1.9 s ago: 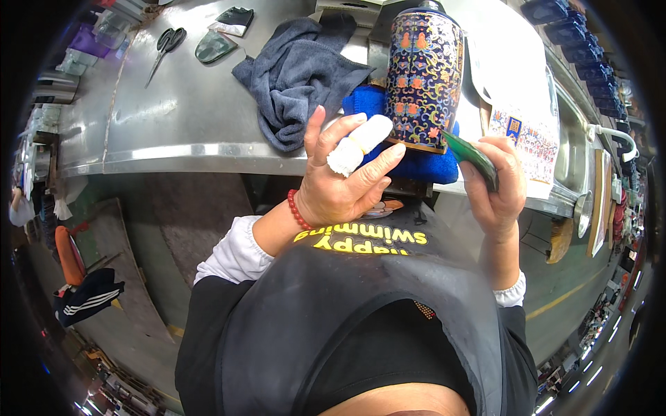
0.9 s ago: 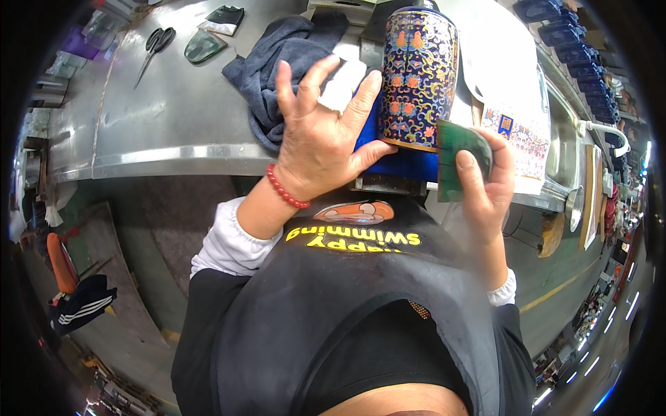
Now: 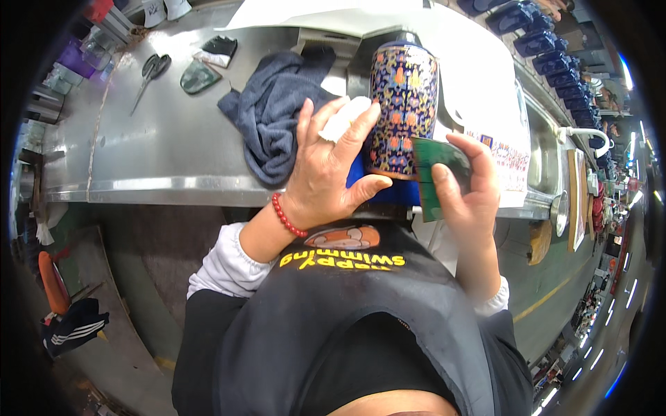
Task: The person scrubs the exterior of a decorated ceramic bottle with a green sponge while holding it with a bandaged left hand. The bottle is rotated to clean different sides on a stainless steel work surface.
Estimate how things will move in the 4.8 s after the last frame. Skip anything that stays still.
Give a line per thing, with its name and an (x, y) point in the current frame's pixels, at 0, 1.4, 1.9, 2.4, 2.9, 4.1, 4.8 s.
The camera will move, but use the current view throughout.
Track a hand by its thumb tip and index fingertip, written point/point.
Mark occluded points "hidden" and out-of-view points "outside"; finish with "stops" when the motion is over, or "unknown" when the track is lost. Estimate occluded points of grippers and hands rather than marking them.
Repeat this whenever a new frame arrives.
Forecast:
flat green scraper: (437, 175) hidden hidden hidden hidden (447, 93) (447, 95)
left hand: (394, 185)/(381, 110) (414, 116)/(389, 55) unknown
right hand: (432, 165)/(445, 132) (417, 100)/(420, 59) (421, 91)/(418, 56) (422, 95)/(419, 59) (418, 94)/(416, 59) (417, 118)/(418, 74) (418, 115)/(420, 74)

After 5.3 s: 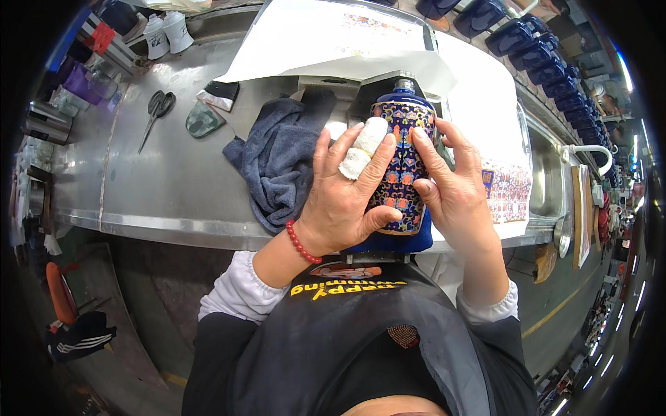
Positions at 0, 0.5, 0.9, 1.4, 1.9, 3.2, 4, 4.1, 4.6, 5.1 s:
flat green scraper: (444, 153) (443, 153) (445, 160) (442, 176) (443, 171) (438, 186) (436, 178) (452, 126) (425, 216) (422, 183)
right hand: (414, 179)/(414, 136) (414, 182)/(412, 138) (415, 188)/(414, 144) (411, 203)/(408, 162) (412, 200)/(412, 156) (403, 219)/(409, 172) (429, 168)/(428, 146) (436, 133)/(438, 111) (425, 216)/(420, 203) (433, 170)/(432, 146)

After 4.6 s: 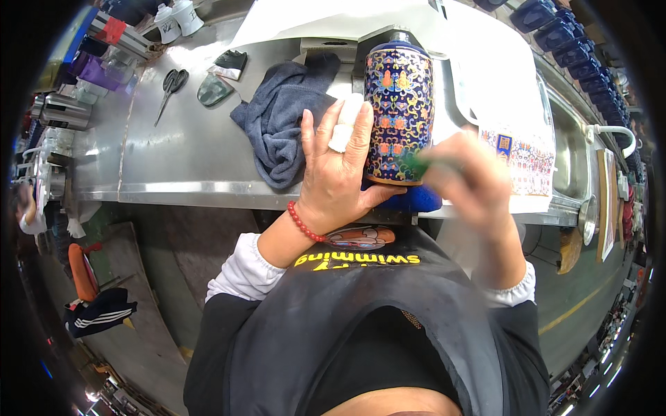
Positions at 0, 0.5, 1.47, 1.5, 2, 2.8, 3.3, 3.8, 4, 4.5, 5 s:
flat green scraper: (427, 166) (425, 134) (435, 91) (434, 91) (442, 88) (470, 82) hidden hidden hidden (447, 81) (458, 81)
left hand: (400, 190)/(366, 105) (401, 195)/(374, 107) (409, 198)/(381, 107) (409, 198)/(381, 107) (408, 198)/(380, 107) (396, 155)/(367, 66) (416, 131)/(390, 53) (415, 136)/(389, 57) (406, 125)/(387, 56) (375, 61)/(387, 50) (377, 63)/(386, 51)
right hand: (427, 167)/(420, 151) (435, 120)/(433, 96) (440, 78)/(439, 54) (439, 76)/(438, 53) (444, 72)/(443, 51) (463, 74)/(456, 39) (441, 100)/(413, 59) (441, 101)/(414, 61) (443, 100)/(418, 56) (452, 94)/(439, 48) (460, 76)/(461, 49)

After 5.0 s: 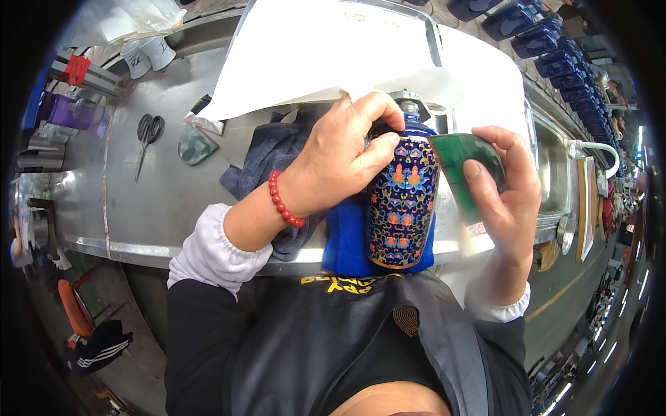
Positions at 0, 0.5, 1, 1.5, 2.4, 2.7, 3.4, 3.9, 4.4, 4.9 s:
flat green scraper: (466, 170) (459, 157) (457, 153) (456, 156) (452, 157) (455, 158) (469, 162) (458, 164) (447, 165) (446, 168)
left hand: (384, 140)/(393, 124) (389, 143)/(399, 130) (390, 142)/(399, 128) (392, 144)/(401, 133) (393, 141)/(395, 123) (393, 143)/(396, 124) (403, 146)/(395, 121) (400, 138)/(393, 117) (392, 134)/(391, 114) (414, 218)/(398, 136)
right hand: (469, 164)/(474, 132) (463, 152)/(462, 116) (460, 147)/(456, 113) (463, 151)/(455, 115) (461, 150)/(450, 116) (462, 150)/(451, 116) (475, 151)/(475, 118) (454, 178)/(435, 141) (435, 186)/(416, 151) (432, 190)/(413, 152)

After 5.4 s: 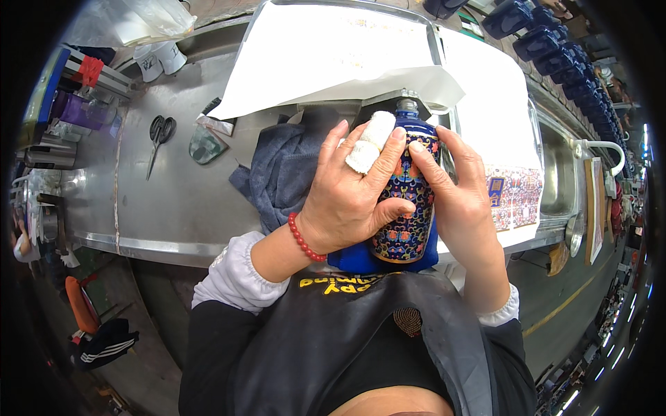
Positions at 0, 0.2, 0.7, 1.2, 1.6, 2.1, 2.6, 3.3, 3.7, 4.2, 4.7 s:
flat green scraper: (446, 162) hidden hidden hidden hidden hidden hidden (452, 163) (447, 160) (441, 166) (434, 173)
right hand: (436, 184)/(412, 145) (441, 183)/(420, 139) (446, 177)/(423, 132) (443, 179)/(419, 132) (442, 181)/(415, 132) (445, 178)/(422, 132) (446, 179)/(422, 134) (442, 182)/(424, 143) (435, 182)/(412, 142) (447, 182)/(439, 137) (445, 190)/(444, 167)

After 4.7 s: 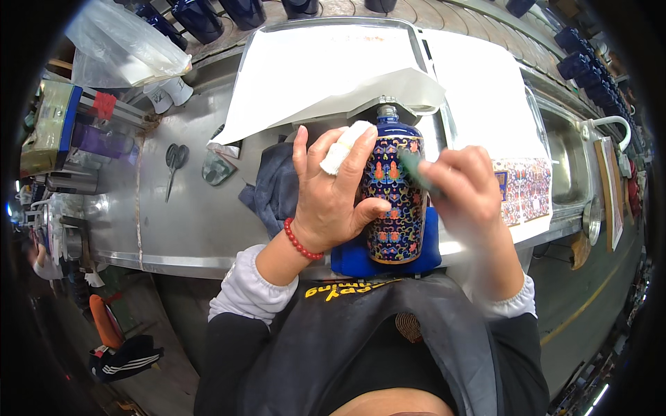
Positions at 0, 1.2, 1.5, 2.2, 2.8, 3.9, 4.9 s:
flat green scraper: (418, 172) (453, 162) (453, 161) (404, 241) hidden (429, 184) (442, 182)
left hand: (394, 212)/(371, 135) (411, 191)/(399, 140) (409, 181)/(391, 131) (391, 269)/(354, 194) (417, 258)/(377, 167) (434, 245)/(389, 160) (404, 254)/(375, 180)
right hand: (434, 188)/(424, 165) (456, 162)/(454, 148) (455, 158)/(452, 143) (411, 243)/(398, 234) (440, 188)/(429, 159) (437, 176)/(432, 146) (445, 177)/(444, 145)

